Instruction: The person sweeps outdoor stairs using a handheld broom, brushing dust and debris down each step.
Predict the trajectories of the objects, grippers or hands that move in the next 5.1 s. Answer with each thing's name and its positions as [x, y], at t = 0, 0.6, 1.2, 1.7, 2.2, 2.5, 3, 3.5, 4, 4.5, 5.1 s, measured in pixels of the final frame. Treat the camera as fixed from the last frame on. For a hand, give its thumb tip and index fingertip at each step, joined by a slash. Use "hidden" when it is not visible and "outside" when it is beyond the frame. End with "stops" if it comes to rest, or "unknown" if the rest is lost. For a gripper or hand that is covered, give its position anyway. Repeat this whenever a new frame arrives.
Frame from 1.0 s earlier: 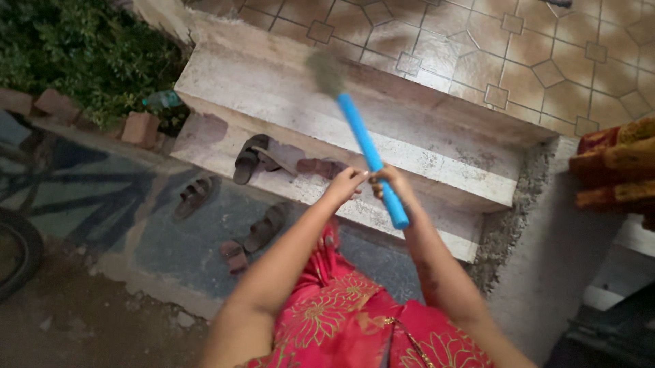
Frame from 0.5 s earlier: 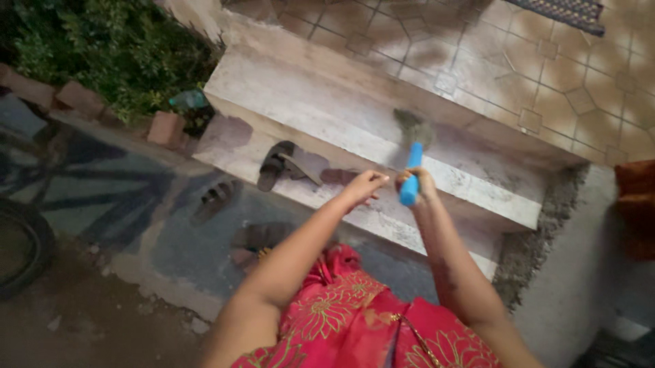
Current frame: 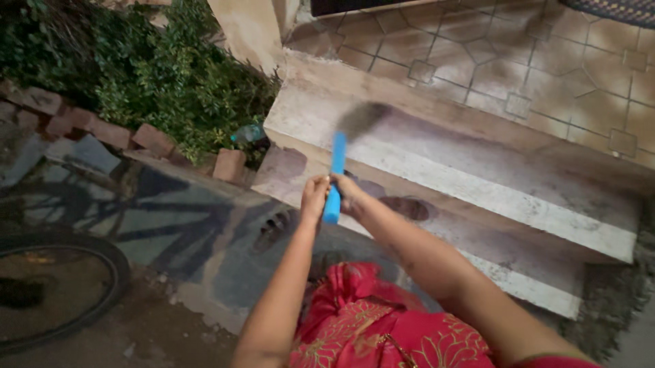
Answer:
grass broom with blue handle: [339, 155] [444, 103] [485, 117] [407, 98] [602, 115] [481, 125] [476, 115] [561, 180] [324, 132] [516, 92] [441, 123]
left hand: [327, 180]/[327, 180] [408, 175]/[407, 170] [428, 168]/[423, 164] [442, 155]/[431, 145] [477, 163]/[470, 157] [463, 169]/[456, 162] [467, 167]/[460, 156] [414, 174]/[410, 168] [345, 166]/[335, 166] [453, 156]/[449, 154] [424, 160]/[413, 154]
right hand: [329, 174]/[327, 179] [471, 173]/[472, 179] [459, 164]/[461, 162] [449, 161]/[443, 139] [566, 142]/[564, 145] [469, 179]/[474, 163] [518, 193]/[514, 166] [531, 192]/[530, 193] [364, 181]/[357, 160] [513, 159]/[511, 153] [423, 180]/[434, 159]

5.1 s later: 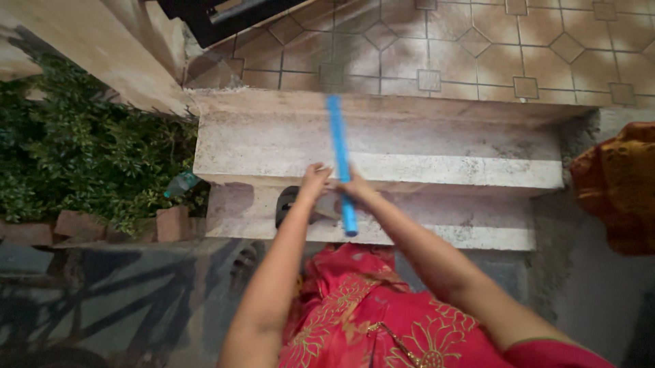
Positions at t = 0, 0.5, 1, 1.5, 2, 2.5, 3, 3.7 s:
grass broom with blue handle: [337, 128] [275, 127] [422, 87] [321, 107] [424, 124] [349, 104] [418, 81] [374, 109]
left hand: [332, 167]/[325, 163] [317, 133]/[313, 137] [379, 132]/[392, 127] [373, 153]/[371, 148] [376, 156]/[378, 157] [356, 165]/[362, 165] [344, 149]/[349, 147] [344, 156]/[348, 153]
right hand: [336, 187]/[344, 162] [404, 143]/[393, 136] [416, 109]/[387, 113] [344, 134]/[335, 141] [397, 140]/[395, 139] [344, 135]/[341, 140] [437, 134]/[434, 122] [372, 162]/[376, 148]

